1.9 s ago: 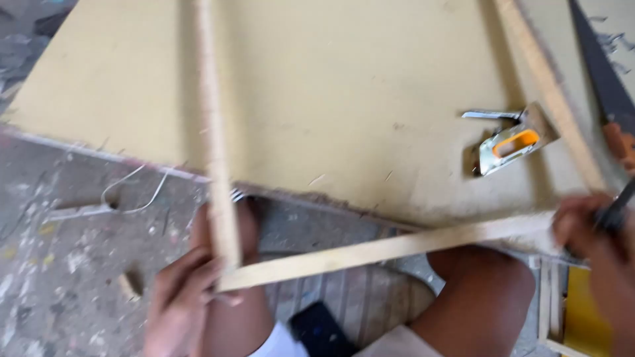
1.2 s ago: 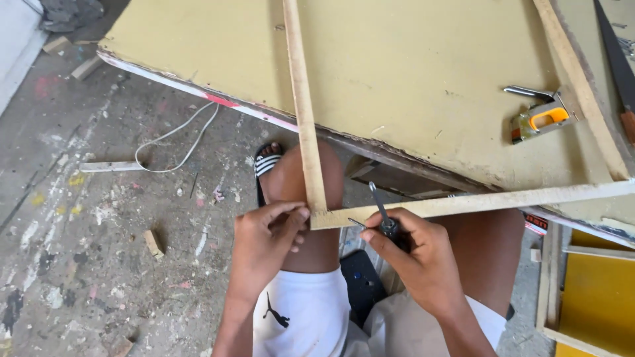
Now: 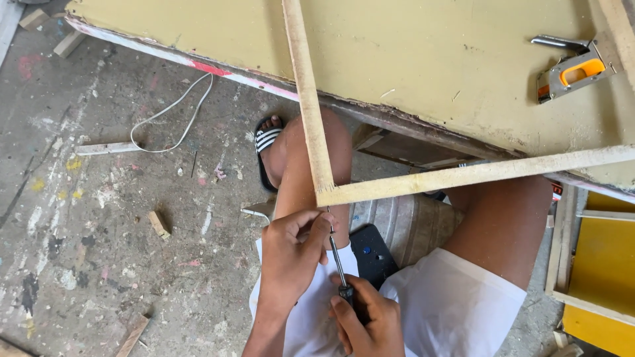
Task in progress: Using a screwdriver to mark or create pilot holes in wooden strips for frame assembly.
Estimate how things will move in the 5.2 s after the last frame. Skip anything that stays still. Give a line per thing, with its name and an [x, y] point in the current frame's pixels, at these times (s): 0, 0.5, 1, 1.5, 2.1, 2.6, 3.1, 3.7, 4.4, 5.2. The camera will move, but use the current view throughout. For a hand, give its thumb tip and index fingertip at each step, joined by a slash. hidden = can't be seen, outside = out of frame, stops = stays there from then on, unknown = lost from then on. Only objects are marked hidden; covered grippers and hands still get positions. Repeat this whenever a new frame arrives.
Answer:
wooden strip frame: [476, 175] [476, 175] [476, 175] [476, 175] [476, 175] [476, 175] [508, 163] [494, 157] [494, 157] [516, 155]
black-handled screwdriver: [344, 288] [345, 288] [344, 286] [340, 287] [338, 287] [336, 285] [345, 272] [345, 276] [332, 268] [365, 278]
thin metal screw: [328, 211] [327, 213] [324, 211] [323, 210] [324, 208] [323, 205] [327, 202] [332, 198] [332, 194] [345, 205]
left hand: [327, 215]/[336, 229] [328, 215]/[337, 229] [328, 214]/[335, 232] [331, 218]/[332, 236] [328, 215]/[338, 223] [330, 209]/[334, 223] [331, 150]/[307, 129] [334, 210]/[346, 217] [337, 208]/[346, 217] [350, 132]/[328, 120]
right hand: [339, 297]/[330, 280] [338, 296]/[330, 280] [342, 290]/[337, 288] [341, 286]/[326, 289] [358, 272]/[330, 272] [328, 282]/[335, 284] [345, 271]/[336, 273] [355, 261]/[330, 257] [326, 300]/[341, 313] [362, 298]/[367, 285]

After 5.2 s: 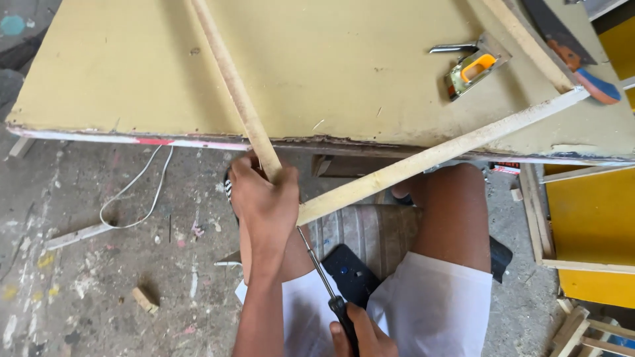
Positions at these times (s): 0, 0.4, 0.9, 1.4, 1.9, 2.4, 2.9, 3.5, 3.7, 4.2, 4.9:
wooden strip frame: [437, 155] [447, 162] [413, 160] [397, 157] [404, 159] [423, 164] [423, 166] [425, 167] [424, 167] [426, 168] [429, 165]
black-handled screwdriver: [336, 302] [346, 300] [388, 273] [350, 276] [326, 283] [360, 253] [358, 253] [358, 255] [358, 255] [356, 258] [354, 242]
thin metal screw: [303, 237] [312, 247] hidden hidden hidden [326, 242] [316, 237] stops
left hand: [285, 172]/[264, 166] [314, 167]/[293, 168] [251, 163]/[246, 161] [225, 158]/[238, 160] [248, 165]/[246, 173] [280, 173]/[274, 159] [282, 174]/[276, 170] [284, 173]/[279, 175] [283, 175]/[280, 177] [287, 176]/[282, 178] [292, 179]/[293, 172]
right hand: [337, 323]/[341, 308] [350, 315]/[355, 302] [381, 280]/[379, 283] [350, 279]/[341, 272] [317, 287]/[315, 280] [319, 252]/[326, 254] [317, 247]/[318, 246] [318, 247]/[322, 248] [318, 248]/[323, 247] [319, 246]/[324, 249] [325, 238]/[318, 256]

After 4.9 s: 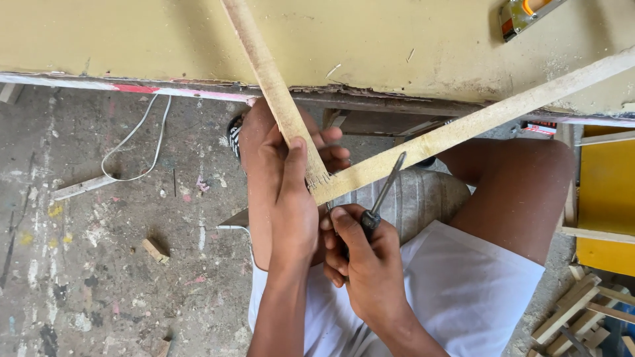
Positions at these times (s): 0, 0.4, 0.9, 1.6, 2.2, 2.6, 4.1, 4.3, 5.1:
wooden strip frame: [474, 125] [477, 118] [477, 118] [477, 118] [477, 118] [477, 118] [500, 107] [496, 106] [491, 107]
black-handled screwdriver: [371, 217] [365, 210] [372, 206] [367, 289] [363, 280] [366, 282] [368, 277] [364, 274] [371, 274]
left hand: [298, 140]/[299, 130] [296, 210]/[310, 212] [326, 209]/[341, 201] [319, 205]/[335, 213] [319, 204]/[332, 215] [326, 212]/[339, 209] [318, 189]/[336, 193] [321, 197]/[334, 199] [286, 193]/[307, 197]
right hand: [336, 212]/[328, 231] [335, 203]/[324, 222] [334, 200]/[327, 222] [371, 308]/[365, 280] [365, 300]/[358, 274] [367, 294]/[362, 272] [374, 294]/[377, 279] [378, 285]/[372, 274] [369, 279]/[375, 270]

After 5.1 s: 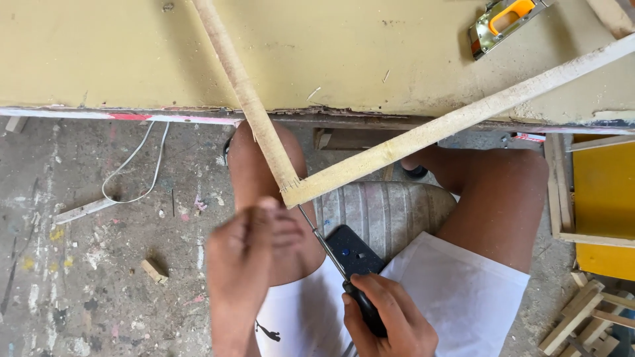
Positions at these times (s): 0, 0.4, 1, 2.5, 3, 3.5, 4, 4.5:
wooden strip frame: [453, 122] [459, 116] [464, 114] [459, 115] stops
left hand: [267, 209]/[289, 212] [296, 154]/[284, 202] [285, 158]/[291, 194] [304, 188]/[292, 199] [304, 210]/[290, 201] [289, 170]/[290, 190] [292, 167]/[291, 196] [297, 170]/[295, 193]
right hand: [349, 290]/[353, 280] [352, 294]/[349, 271] [356, 284]/[363, 309] [356, 292]/[356, 275] [351, 295]/[348, 269] [344, 290]/[341, 264] [348, 286]/[338, 260] [354, 303]/[336, 297]

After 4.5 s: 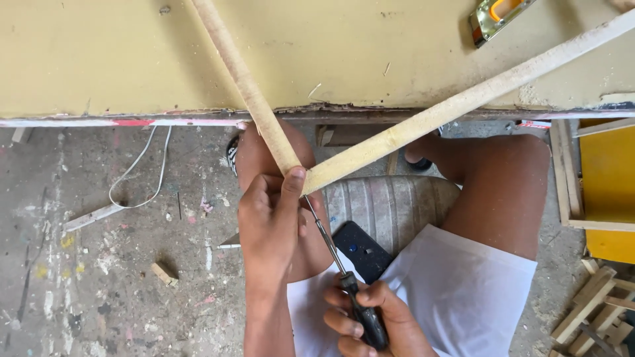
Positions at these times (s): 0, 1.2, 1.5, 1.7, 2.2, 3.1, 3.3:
wooden strip frame: [456, 105] [460, 102] [468, 99] [468, 99] [477, 95] [471, 97] [456, 102]
left hand: [297, 170]/[295, 192] [298, 170]/[296, 193] [300, 173]/[300, 196] [298, 176]/[295, 202] [299, 174]/[299, 195] [302, 177]/[304, 196] [311, 219]/[321, 226]
right hand: [360, 300]/[341, 294] [367, 286]/[346, 285] [351, 286]/[345, 298] [358, 272]/[361, 305] [364, 271]/[354, 292] [356, 260]/[343, 290] [365, 265]/[345, 282]

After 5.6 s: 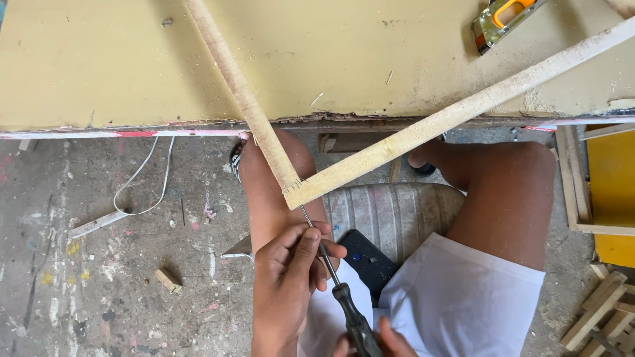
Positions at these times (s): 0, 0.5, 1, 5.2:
black-handled screwdriver: hidden [340, 289] [361, 283] [338, 276]
left hand: [313, 232]/[331, 231] [310, 232]/[329, 235] [316, 235]/[331, 233] [323, 246]/[346, 237]

